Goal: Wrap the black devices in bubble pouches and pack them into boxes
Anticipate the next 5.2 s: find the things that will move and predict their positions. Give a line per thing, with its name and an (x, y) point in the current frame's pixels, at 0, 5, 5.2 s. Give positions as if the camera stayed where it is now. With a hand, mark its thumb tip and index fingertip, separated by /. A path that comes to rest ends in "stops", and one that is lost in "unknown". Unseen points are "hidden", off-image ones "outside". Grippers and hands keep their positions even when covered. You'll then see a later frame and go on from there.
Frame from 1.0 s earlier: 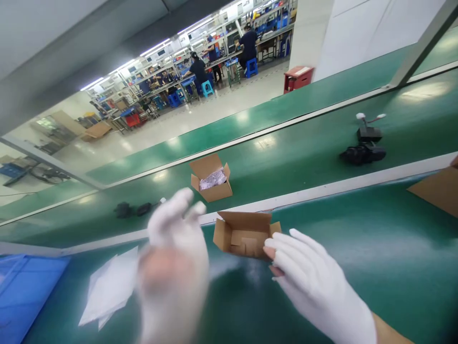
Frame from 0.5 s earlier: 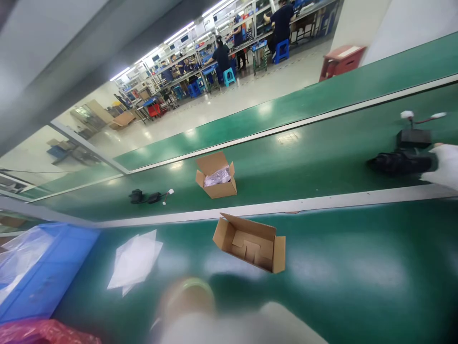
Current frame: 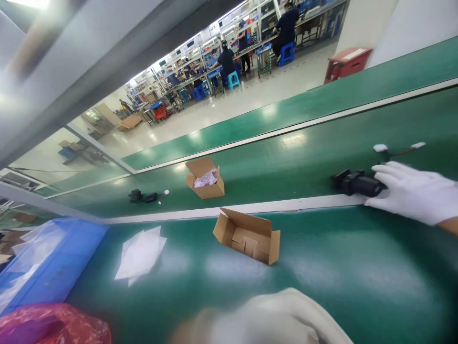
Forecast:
black device with cable: (361, 183) hidden outside
bubble pouch: (141, 253) (205, 292) (207, 296)

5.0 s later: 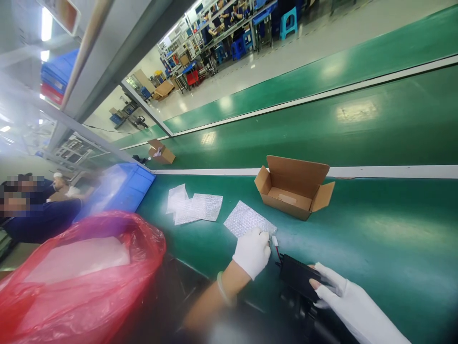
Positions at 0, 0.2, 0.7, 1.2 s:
black device with cable: hidden (298, 278) (297, 268) (294, 272)
left hand: (264, 243)/(265, 243) (266, 245)/(269, 246) (273, 257)/(276, 255) (271, 247)/(274, 248)

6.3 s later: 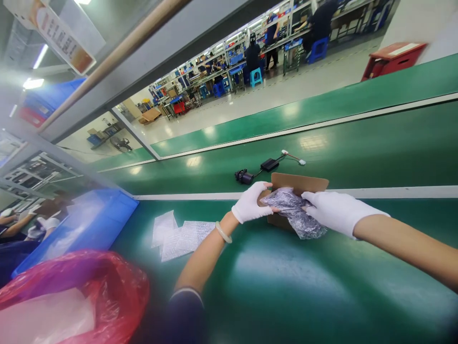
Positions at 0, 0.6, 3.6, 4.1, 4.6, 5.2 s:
small cardboard box: (293, 199) (298, 198) hidden (215, 172) stops
bubble pouch: (297, 212) (300, 203) hidden (214, 172) stops
black device with cable: (255, 172) (255, 172) (171, 178) (210, 228) (261, 272) (271, 276)
left hand: (283, 212)/(279, 192) (283, 209)/(279, 208) (175, 176)/(172, 178) (250, 240)/(231, 206) (283, 293)/(265, 247) (269, 294)/(266, 259)
right hand: (306, 203)/(301, 198) (314, 209)/(310, 207) unknown

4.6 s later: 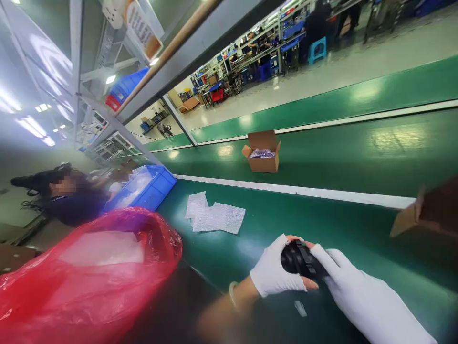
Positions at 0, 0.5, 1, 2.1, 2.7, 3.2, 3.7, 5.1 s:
black device with cable: (301, 260) (306, 273) (335, 307) (303, 260) (311, 261) (324, 274) (300, 282) (300, 282)
bubble pouch: (228, 218) (228, 218) (228, 218) (225, 217) (309, 209) (325, 213) (302, 223) (315, 229)
left hand: (322, 291)/(303, 243) (300, 291)/(301, 256) outside/(356, 336) (236, 224)/(238, 226) (301, 236)/(301, 238) (340, 268)/(333, 260) (329, 272)/(332, 272) (299, 245)/(299, 237)
right hand: (334, 268)/(312, 250) outside (408, 334)/outside (321, 268)/(317, 255) (321, 269)/(326, 250) (332, 260)/(332, 244) (328, 256)/(332, 251) (316, 260)/(313, 263)

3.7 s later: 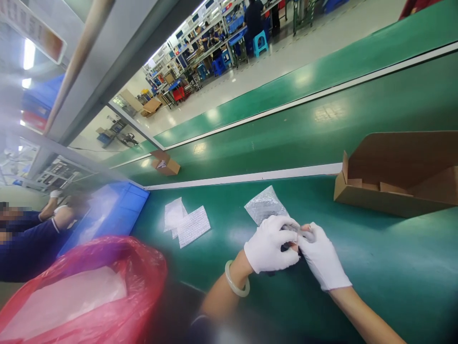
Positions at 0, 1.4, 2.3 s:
bubble pouch: (268, 207) (278, 209) (285, 243)
left hand: (294, 246)/(297, 245) (270, 227)/(269, 220) (261, 254)/(252, 237)
right hand: (293, 230)/(297, 223) (284, 237)/(284, 240) unknown

